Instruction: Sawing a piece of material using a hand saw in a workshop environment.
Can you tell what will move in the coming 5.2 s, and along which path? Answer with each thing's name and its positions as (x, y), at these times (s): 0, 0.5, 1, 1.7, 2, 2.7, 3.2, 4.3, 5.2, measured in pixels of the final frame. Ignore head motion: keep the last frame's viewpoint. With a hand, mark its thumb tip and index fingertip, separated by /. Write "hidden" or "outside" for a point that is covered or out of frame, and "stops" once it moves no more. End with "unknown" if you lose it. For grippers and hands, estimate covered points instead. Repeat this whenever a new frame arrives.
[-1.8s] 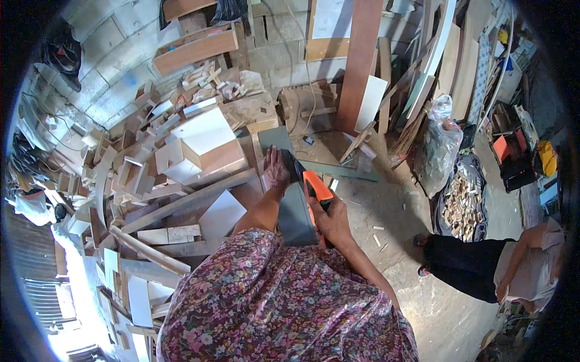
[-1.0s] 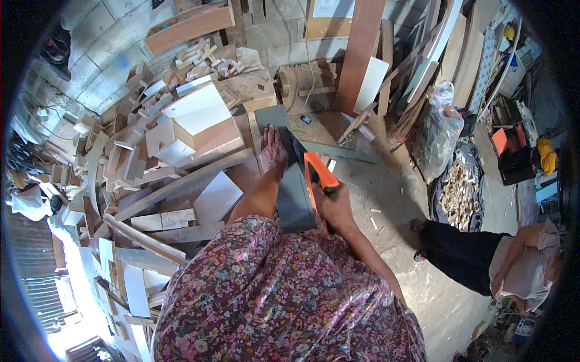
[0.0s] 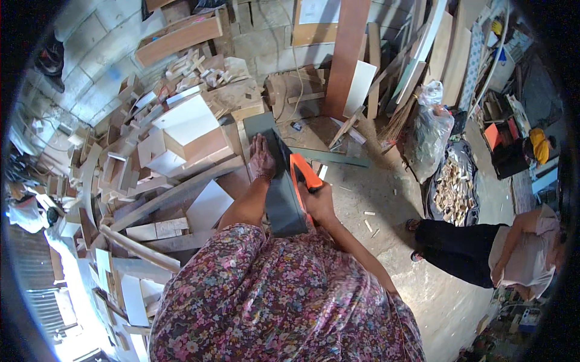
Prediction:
hand saw with orange handle: (298, 166) (300, 168) (291, 158) (292, 155) (289, 154) (289, 152) (299, 171) (292, 157) (293, 156)
left hand: (266, 152)/(264, 137) (266, 152)/(263, 138) (268, 151)/(264, 137) (270, 152)/(266, 138) (267, 158)/(261, 145) (277, 161)/(265, 144) (267, 161)/(261, 145) (271, 159)/(264, 144) (271, 157)/(263, 143)
right hand: (298, 185)/(302, 183) (302, 189)/(305, 188) (292, 174)/(297, 173) (292, 172)/(295, 170) (288, 169)/(293, 167) (286, 166)/(296, 163) (301, 188)/(305, 185) (293, 171)/(297, 170) (294, 171)/(298, 175)

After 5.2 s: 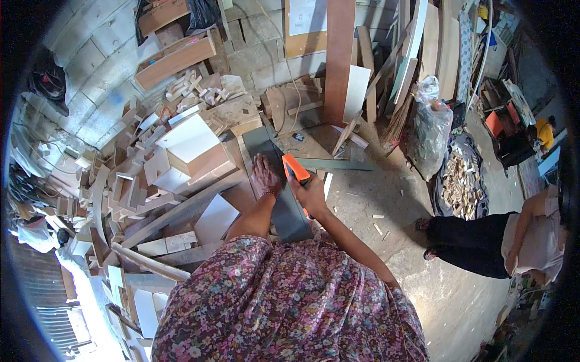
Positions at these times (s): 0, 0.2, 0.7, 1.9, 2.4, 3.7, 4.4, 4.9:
hand saw with orange handle: (291, 165) (291, 172) (290, 163) (290, 168) (287, 167) (292, 163) (293, 162) (299, 180)
right hand: (293, 179)/(297, 183) (286, 187)/(295, 187) (290, 175)/(296, 174) (291, 180)/(296, 184) (284, 182)/(295, 179) (291, 170)/(296, 174) (293, 173)/(299, 174) (302, 197)/(308, 195)

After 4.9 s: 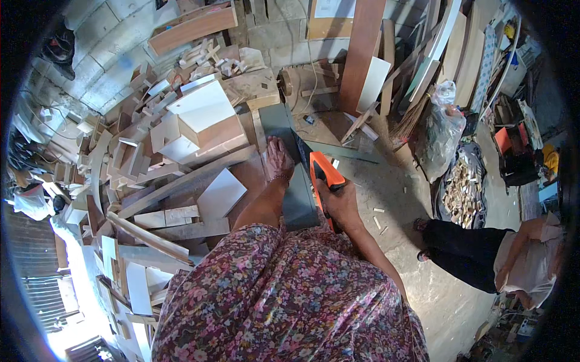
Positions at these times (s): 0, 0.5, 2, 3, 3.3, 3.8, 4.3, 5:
hand saw with orange handle: (317, 164) (311, 152) (306, 149) (319, 162) (322, 163) (312, 156) (309, 148) (308, 150)
left hand: (283, 150)/(279, 138) (287, 151)/(281, 139) (285, 148)/(279, 137) (288, 137)/(284, 120) stops
right hand: (318, 182)/(324, 181) (310, 169)/(314, 167) (304, 165)/(307, 161) (319, 183)/(321, 184) (321, 183)/(323, 186) (313, 176)/(315, 179) (308, 163)/(310, 167) (307, 167)/(309, 169)

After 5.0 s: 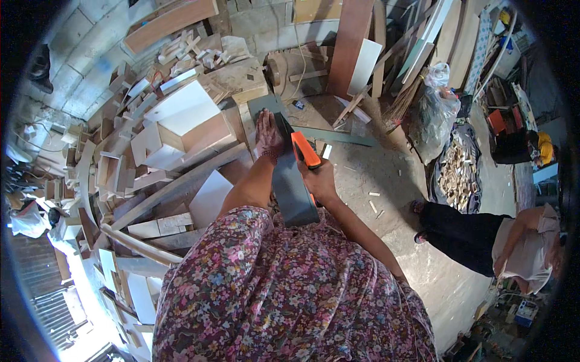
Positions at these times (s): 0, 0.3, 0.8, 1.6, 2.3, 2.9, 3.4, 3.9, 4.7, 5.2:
hand saw with orange handle: (300, 145) (314, 165) (301, 152) (296, 141) (299, 139) (299, 149) (295, 145) (294, 139) (292, 140) (295, 146)
left hand: (276, 129)/(270, 112) (271, 128)/(267, 113) (271, 128)/(266, 112) (274, 130)/(268, 115) (279, 149)/(269, 133) (277, 149)/(269, 132) unknown
right hand: (300, 163)/(303, 164) (318, 190)/(320, 190) (302, 171)/(307, 171) (294, 157)/(299, 157) (297, 154)/(303, 154) (296, 167)/(299, 164) (293, 161)/(299, 162) (289, 155)/(295, 152) (287, 153)/(293, 153) (291, 165)/(299, 159)

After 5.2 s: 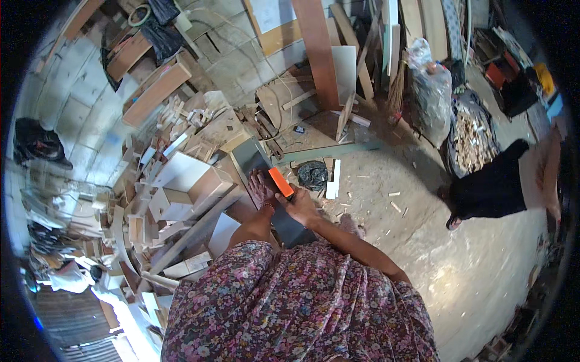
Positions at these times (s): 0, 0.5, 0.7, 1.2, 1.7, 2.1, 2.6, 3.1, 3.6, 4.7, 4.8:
hand saw with orange handle: (277, 179) (279, 181) (278, 174) (289, 195) (278, 178) (288, 194) (280, 181) (292, 193) (287, 192) (279, 185) (276, 186)
right hand: (276, 196)/(285, 189) (281, 196)/(285, 193) (278, 185)/(285, 190) (292, 213)/(297, 208) (279, 192)/(285, 195) (292, 214)/(294, 208) (283, 198)/(287, 198) (294, 211)/(298, 211) (288, 210)/(294, 209) (280, 203)/(285, 202) (278, 203)/(284, 203)

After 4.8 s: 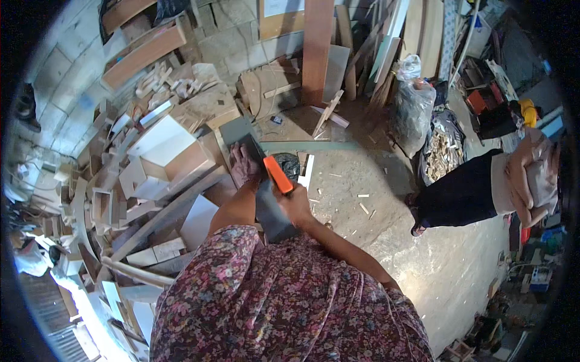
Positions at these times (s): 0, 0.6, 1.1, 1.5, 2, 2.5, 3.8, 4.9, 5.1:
hand saw with orange handle: (273, 168) (278, 165) (272, 157) (286, 176) (290, 181) (280, 167) (280, 164) (285, 174) (289, 180)
right hand: (273, 187)/(278, 188) (278, 185)/(282, 181) (274, 176)/(279, 176) (288, 197)/(291, 195) (293, 204)/(295, 202) (282, 183)/(285, 187) (281, 179)/(289, 173) (288, 192)/(291, 190) (292, 200)/(296, 198)

